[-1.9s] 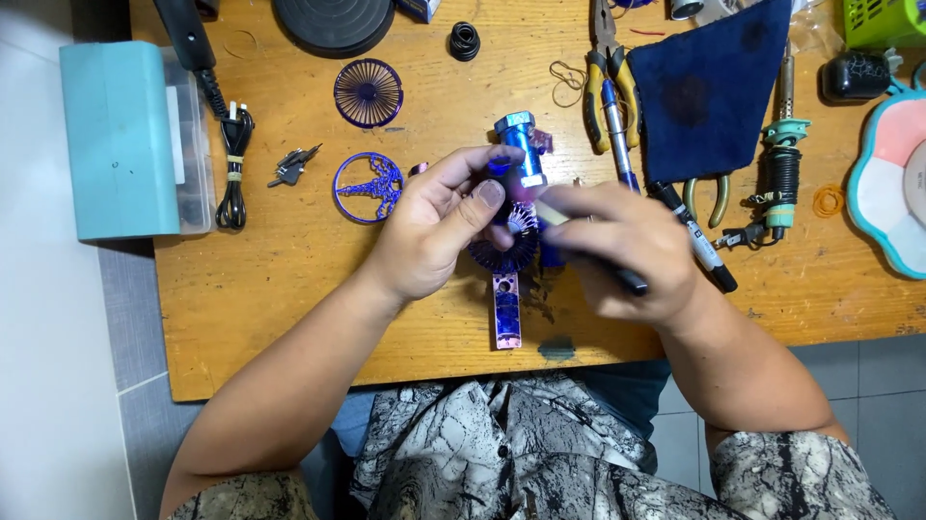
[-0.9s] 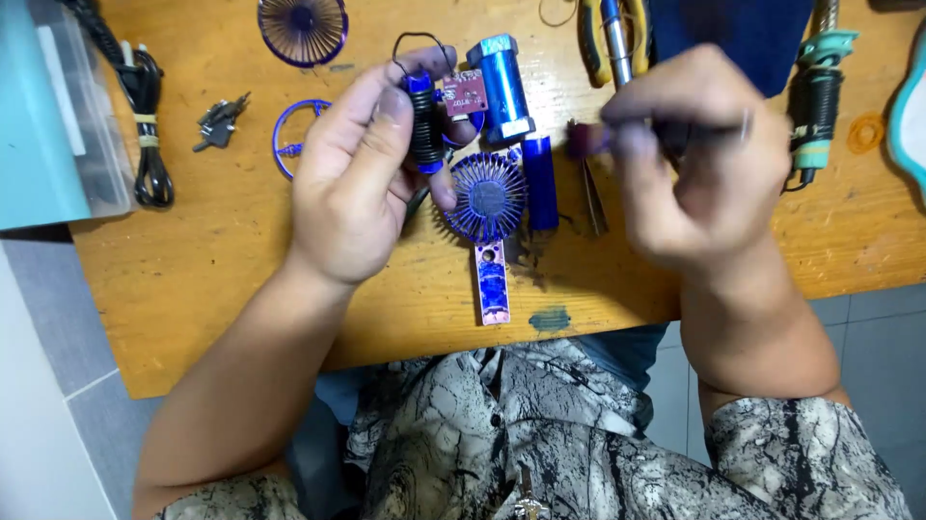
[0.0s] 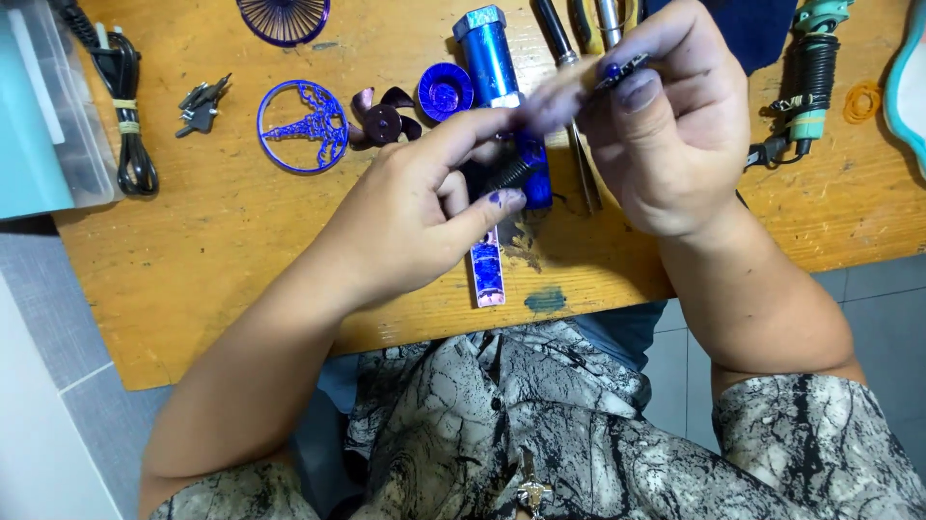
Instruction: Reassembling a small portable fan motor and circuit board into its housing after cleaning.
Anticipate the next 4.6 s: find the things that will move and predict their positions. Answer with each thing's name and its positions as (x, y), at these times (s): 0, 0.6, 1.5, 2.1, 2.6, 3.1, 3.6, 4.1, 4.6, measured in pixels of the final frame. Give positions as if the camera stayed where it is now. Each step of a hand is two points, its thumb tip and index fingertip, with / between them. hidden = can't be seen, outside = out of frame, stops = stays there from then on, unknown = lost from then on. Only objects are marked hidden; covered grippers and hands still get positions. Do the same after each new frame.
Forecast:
black-wrapped battery wired to a small circuit board: (518, 166) (610, 138) (575, 134) (582, 144) (523, 131) (575, 142) (486, 157) (492, 160) (495, 156)
blue fan housing with grille and handle: (485, 238) (485, 238) (485, 238) (485, 238) (476, 205) (487, 116) (453, 64) (459, 73) (462, 71)
left hand: (513, 204)/(516, 121) outside outside (467, 254)/(444, 210) (493, 225)/(431, 163) (508, 155)/(434, 14) (456, 110)/(399, 17) (467, 136)/(403, 31) (464, 138)/(397, 32)
right hand: (633, 85)/(622, 66) (624, 76)/(620, 66) (576, 90)/(563, 78) (595, 78)/(569, 45) (536, 120)/(514, 121) (590, 149)/(576, 119) (498, 178)/(495, 162) (508, 183)/(509, 167) (514, 178)/(513, 165)

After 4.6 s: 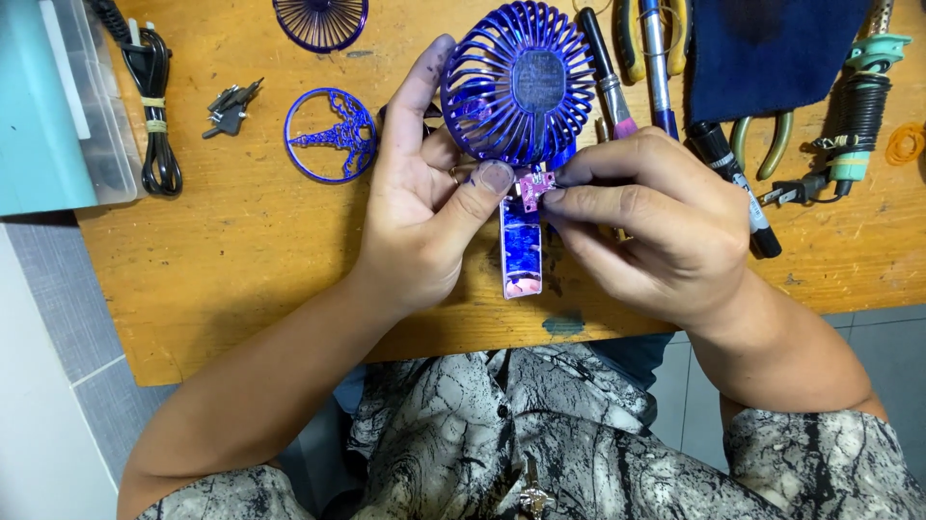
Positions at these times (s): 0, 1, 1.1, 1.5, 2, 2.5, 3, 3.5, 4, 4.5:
black-wrapped battery wired to a small circuit board: (535, 189) (539, 188) (537, 188) (540, 194) (537, 190) (606, 197) (596, 193) (592, 203) (552, 202) (570, 150)
blue fan housing with grille and handle: (519, 116) (529, 120) (528, 120) (527, 123) (525, 122) (527, 118) (521, 133) (533, 148) (468, 116) (410, 75)
left hand: (504, 168)/(439, 49) (511, 171)/(444, 55) (508, 167)/(442, 55) (512, 177)/(440, 60) (515, 181)/(438, 63) (520, 193)/(439, 56) (517, 205)/(467, 117) (521, 207)/(482, 142) (491, 173)/(436, 99) (439, 124)/(389, 61)
right hand: (553, 214)/(553, 201) (551, 203)/(554, 197) (551, 200)/(550, 192) (551, 202)/(560, 194) (551, 196)/(557, 188) (546, 203)/(578, 176) (546, 194)/(577, 177) (545, 200)/(566, 170) (545, 219)/(550, 132) (578, 175)/(597, 89)

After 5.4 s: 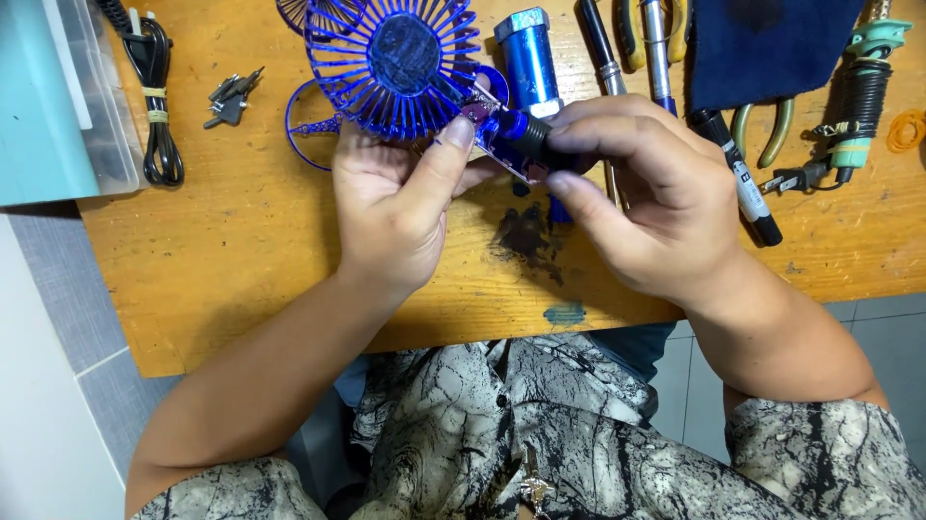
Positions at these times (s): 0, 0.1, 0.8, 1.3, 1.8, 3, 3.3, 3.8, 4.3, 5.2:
black-wrapped battery wired to a small circuit board: (527, 137) (539, 138) (544, 120) (562, 140) (535, 175) (575, 173) (574, 161) (575, 158) (570, 169) (571, 156)
blue fan housing with grille and handle: (412, 75) (411, 75) (411, 74) (416, 82) (410, 90) (435, 109) (446, 110) (454, 118) (458, 121) (468, 144)
left hand: (468, 127)/(450, 92) (468, 130)/(442, 90) (470, 132)/(437, 93) (475, 138)/(447, 103) (476, 134)/(452, 101) (505, 162)/(493, 132) (509, 168)/(504, 150) (521, 172)/(514, 153) (520, 175)/(518, 170) (531, 198)/(508, 158)
right hand: (554, 176)/(562, 137) (552, 177)/(565, 127) (578, 161)/(580, 106) (583, 174)/(608, 104) (582, 197)/(565, 145) (562, 195)/(600, 162) (589, 174)/(575, 120) (579, 158)/(583, 150) (558, 174)/(560, 165) (542, 186)/(561, 167)

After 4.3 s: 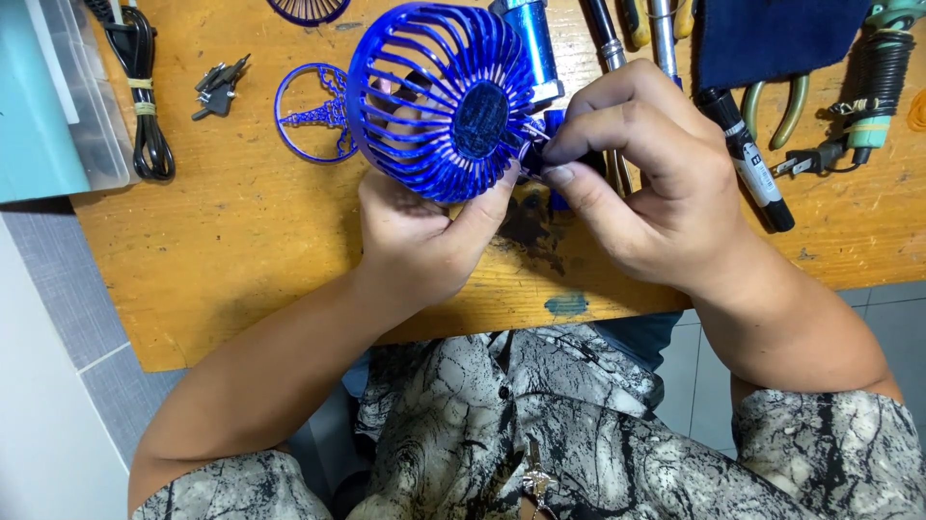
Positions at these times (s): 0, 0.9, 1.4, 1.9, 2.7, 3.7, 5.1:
black-wrapped battery wired to a small circuit board: (567, 156) (568, 142) (580, 161) (571, 150) (559, 163) (575, 196) (567, 166)
blue fan housing with grille and handle: (449, 107) (461, 132) (460, 131) (449, 117) (452, 120) (462, 149) (449, 125)
left hand: (515, 163)/(512, 159) (528, 187)/(504, 146) (528, 176)/(513, 161) (521, 180)/(512, 158) (521, 180)/(518, 166) (441, 154)/(462, 108) (518, 180)/(507, 168)
right hand: (554, 161)/(557, 152) (538, 174)/(558, 154) (558, 184)/(552, 179) (542, 188)/(545, 159) (545, 165)/(563, 148) (542, 180)/(557, 162) (547, 188)/(540, 173)

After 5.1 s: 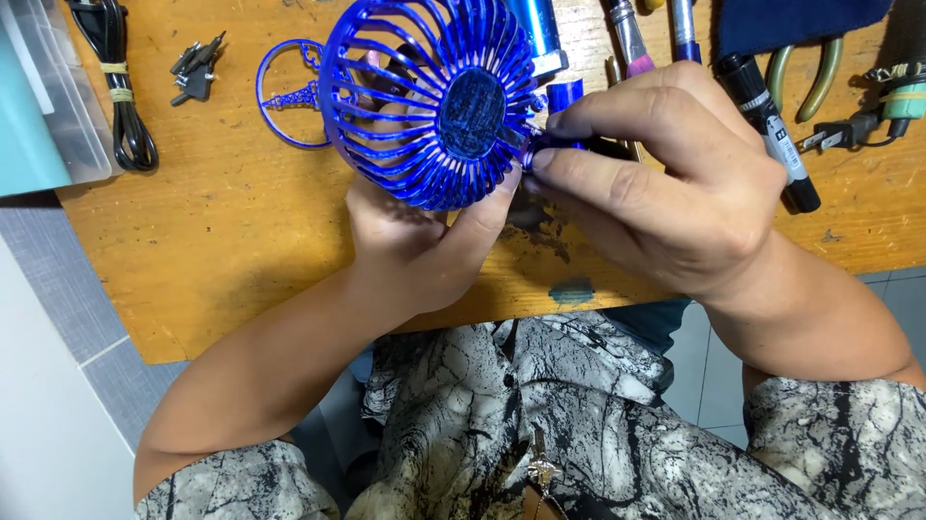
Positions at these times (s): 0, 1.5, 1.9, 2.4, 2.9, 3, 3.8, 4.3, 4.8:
black-wrapped battery wired to a small circuit board: (567, 147) (529, 120) (535, 133) (545, 152) (537, 159) (536, 163) (517, 171) (524, 177) (531, 178)
blue fan housing with grille and handle: (437, 104) (389, 80) (390, 82) (387, 97) (407, 72) (430, 56) (447, 32) (466, 47) (488, 64)
metal tweezers: (622, 133) (622, 133) (622, 133) (622, 133) (622, 133) (622, 133) (604, 119) (650, 175) (647, 174)
left hand: (515, 164)/(502, 150) (490, 146)/(471, 108) (489, 153)/(456, 108) (490, 162)/(459, 106) (485, 155)/(470, 114) (499, 152)/(487, 104) (490, 163)/(465, 54) (508, 166)/(461, 56) (521, 176)/(477, 83)
right hand: (545, 173)/(538, 156) (556, 170)/(545, 127) (554, 163)/(583, 133) (552, 186)/(600, 175) (550, 196)/(593, 170) (583, 152)/(586, 127) (619, 160)/(647, 106) (614, 162)/(640, 140) (587, 158)/(625, 152)

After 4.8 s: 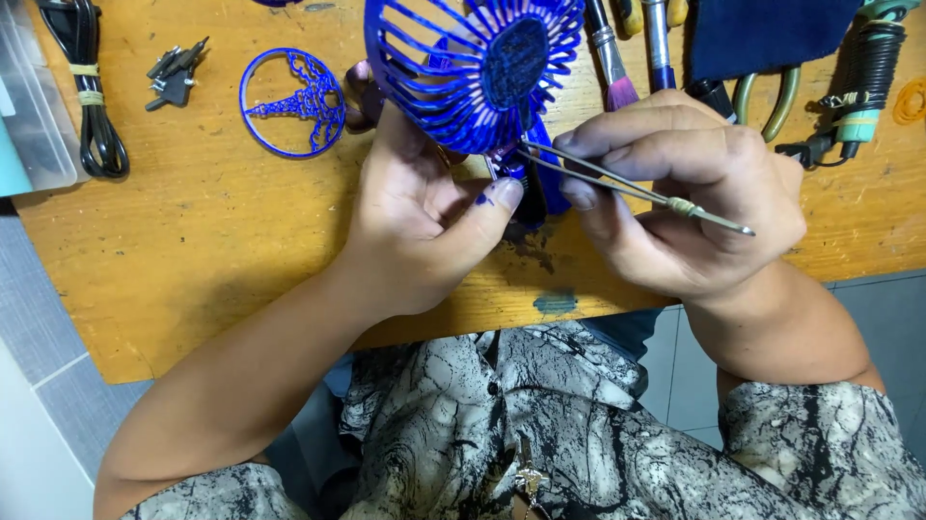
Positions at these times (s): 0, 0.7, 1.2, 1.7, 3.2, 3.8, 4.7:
black-wrapped battery wired to a small circuit board: (521, 191) (528, 207) (529, 213) (529, 213) (522, 220) (526, 221) (542, 193)
blue fan housing with grille and handle: (480, 79) (494, 73) (501, 81) (506, 87) (492, 78) (499, 86) (510, 77)
metal tweezers: (634, 189) (672, 150) (676, 154) (678, 143) (702, 184) (657, 234) (613, 164)
left hand: (511, 188)/(470, 98) (520, 190)/(482, 75) (521, 201)/(484, 82) (522, 204)/(490, 93) (509, 197)/(475, 67) (514, 206)/(482, 84) (522, 183)/(512, 96)
right hand: (577, 173)/(612, 167) (598, 155)/(650, 137) (602, 160)/(658, 143) (608, 154)/(664, 132) (626, 188)/(684, 158) (589, 173)/(582, 166) (570, 132)/(573, 138)

